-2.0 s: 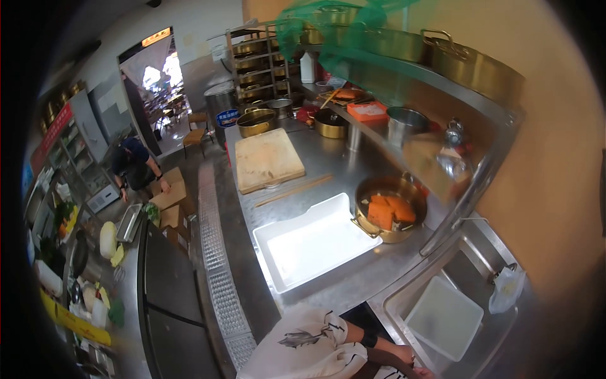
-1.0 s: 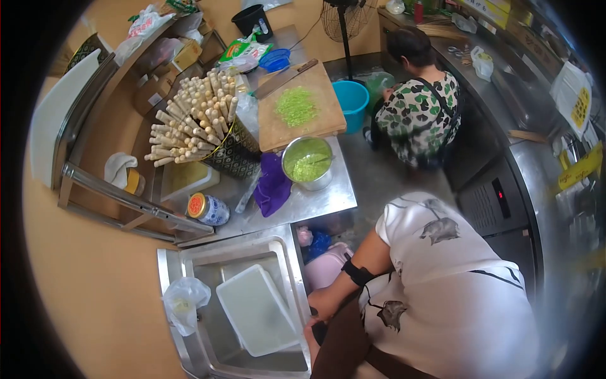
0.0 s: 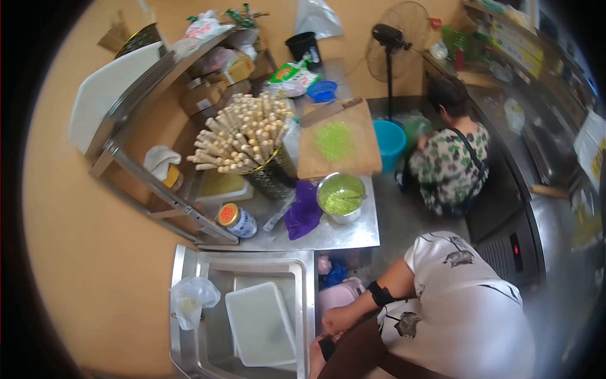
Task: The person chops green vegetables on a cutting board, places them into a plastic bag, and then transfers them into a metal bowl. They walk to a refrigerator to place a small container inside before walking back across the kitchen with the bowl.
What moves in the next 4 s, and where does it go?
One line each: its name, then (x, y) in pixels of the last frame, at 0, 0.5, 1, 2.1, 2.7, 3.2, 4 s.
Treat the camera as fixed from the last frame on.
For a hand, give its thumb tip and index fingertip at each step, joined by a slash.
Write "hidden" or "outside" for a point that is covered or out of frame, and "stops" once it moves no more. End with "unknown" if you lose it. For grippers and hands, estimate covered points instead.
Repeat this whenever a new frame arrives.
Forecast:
small thin brown scrap: hidden (322, 335) (320, 344) (321, 344) (318, 353) (309, 349) (321, 328)
left hand: (337, 338)/(334, 337) (334, 337)/(332, 340) (330, 346)/(328, 345) (326, 355)/(321, 349) (325, 355)/(321, 351) (311, 347)/(311, 344) (320, 331)/(322, 331)
right hand: (332, 333)/(335, 333) (324, 336)/(328, 336) (322, 340)/(326, 342) (322, 351)/(319, 349) (322, 352)/(320, 350) (310, 350)/(307, 344) (324, 327)/(318, 327)

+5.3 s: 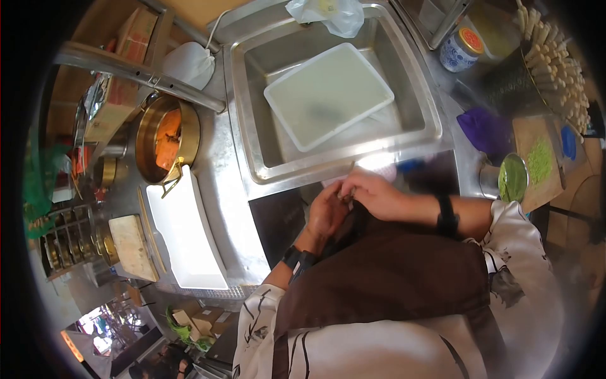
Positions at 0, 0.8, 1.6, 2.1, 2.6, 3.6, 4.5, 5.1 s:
small thin brown scrap: (347, 194) (317, 206) (309, 192) (324, 182) (334, 164) (292, 158) (302, 152) (303, 175)
left hand: (336, 184)/(347, 181) (310, 200)/(319, 199) (283, 191)/(305, 184) (312, 174)/(328, 170) (325, 171)/(336, 161) (291, 161)/(298, 154) (291, 163)/(294, 163) (298, 175)/(292, 173)
right hand: (356, 191)/(348, 193) (314, 210)/(318, 200) (309, 181)/(302, 183) (328, 170)/(324, 176) (337, 150)/(330, 156) (292, 149)/(287, 152) (302, 130)/(300, 138) (290, 170)/(294, 171)

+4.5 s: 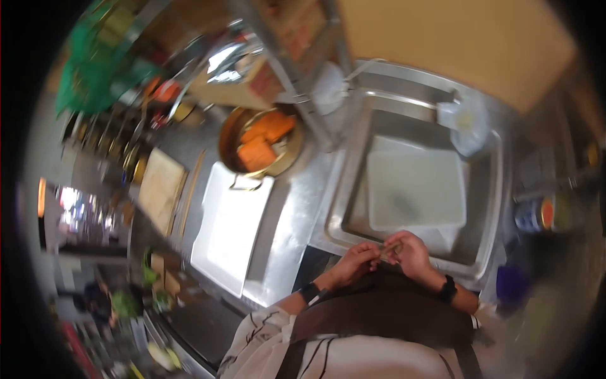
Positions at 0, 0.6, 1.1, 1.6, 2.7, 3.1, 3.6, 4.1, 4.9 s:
small thin brown scrap: (389, 250) (376, 264) (372, 261) (375, 260) (364, 266) (361, 266) (363, 266) (360, 265) hidden
left hand: (375, 252)/(376, 253) (371, 261)/(367, 255) (363, 256)/(363, 252) (365, 256)/(370, 256) (359, 269)/(358, 263) (358, 270)/(356, 264) (358, 270)/(357, 264) (349, 260)/(356, 259) (344, 249)/(347, 257)
right hand: (400, 235)/(395, 240) (370, 255)/(371, 258) (367, 251)/(369, 253) (369, 249)/(372, 251) (360, 257)/(360, 258) (360, 259)/(358, 258) (361, 261)/(361, 258) (363, 258)/(359, 257) (426, 186)/(424, 198)

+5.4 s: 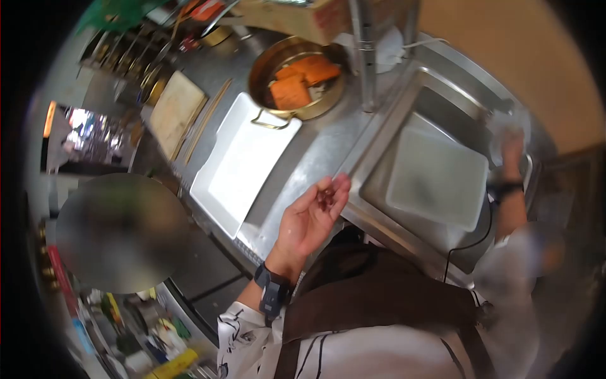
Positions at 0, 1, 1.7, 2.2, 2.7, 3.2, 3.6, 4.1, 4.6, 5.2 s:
white plastic bag with yellow logo: (508, 131) (512, 184) (393, 343) outside outside outside outside (495, 378) stops
right hand: (508, 126)/(516, 126) (527, 204)/(522, 205) (397, 361)/(391, 353) outside outside outside outside outside outside outside

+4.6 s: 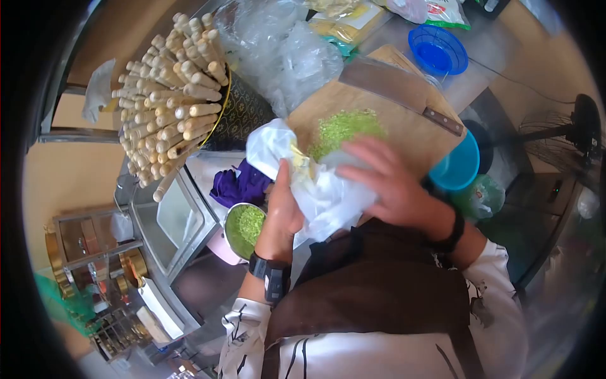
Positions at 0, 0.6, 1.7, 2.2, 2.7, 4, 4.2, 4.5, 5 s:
white plastic bag with yellow logo: (311, 183) (278, 204) (305, 81) (307, 48) (304, 51) (306, 63) (305, 58) (301, 68) (304, 71)
left hand: (284, 162)/(314, 159) (270, 181)/(260, 169) (299, 123)/(276, 96) (298, 89)/(283, 71) (295, 90)/(281, 93) (307, 96)/(298, 84) (307, 92)/(301, 86) (305, 98)/(298, 108) (297, 95)/(279, 71)
right hand: (366, 189)/(347, 168) (339, 142)/(336, 131) (314, 102)/(307, 93) (327, 76)/(326, 68) (323, 90)/(313, 78) (321, 73)/(322, 73) (314, 82)/(313, 79) (360, 91)/(348, 81) (432, 133)/(431, 110)

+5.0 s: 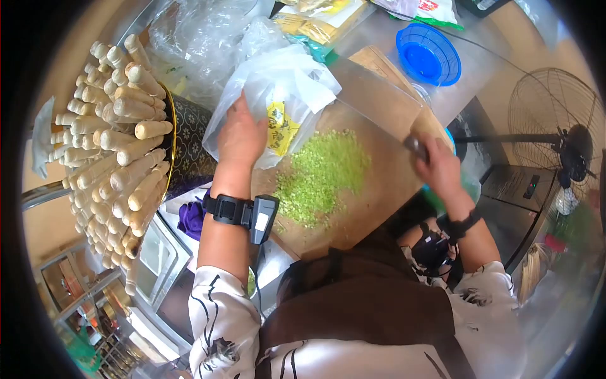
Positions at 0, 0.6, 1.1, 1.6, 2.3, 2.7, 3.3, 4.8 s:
white plastic bag with yellow logo: (273, 106) (270, 122) (281, 125) (277, 119) (252, 114) stops
cleaver with wooden handle: (381, 104) (423, 171) (355, 199) (357, 226) (322, 138) (334, 156) (398, 147) (311, 144)
pile of chopped green vegetables: (322, 175) (322, 175) (314, 176) (312, 188) (273, 152) (291, 190) (291, 190) (281, 113)
left hand: (263, 121)/(238, 90) (256, 134)/(232, 104) (257, 131)/(244, 113) (252, 129)/(253, 121) (261, 130)/(253, 109) (283, 111)/(269, 87) (327, 238)/(285, 206) (275, 112)/(266, 91)
right hand: (422, 160)/(423, 135) (435, 227)/(432, 233) (373, 244)/(376, 250) (394, 262)/(399, 273) (366, 198)/(374, 208) (383, 205)/(392, 214) (418, 205)/(420, 209) (340, 186)/(347, 196)

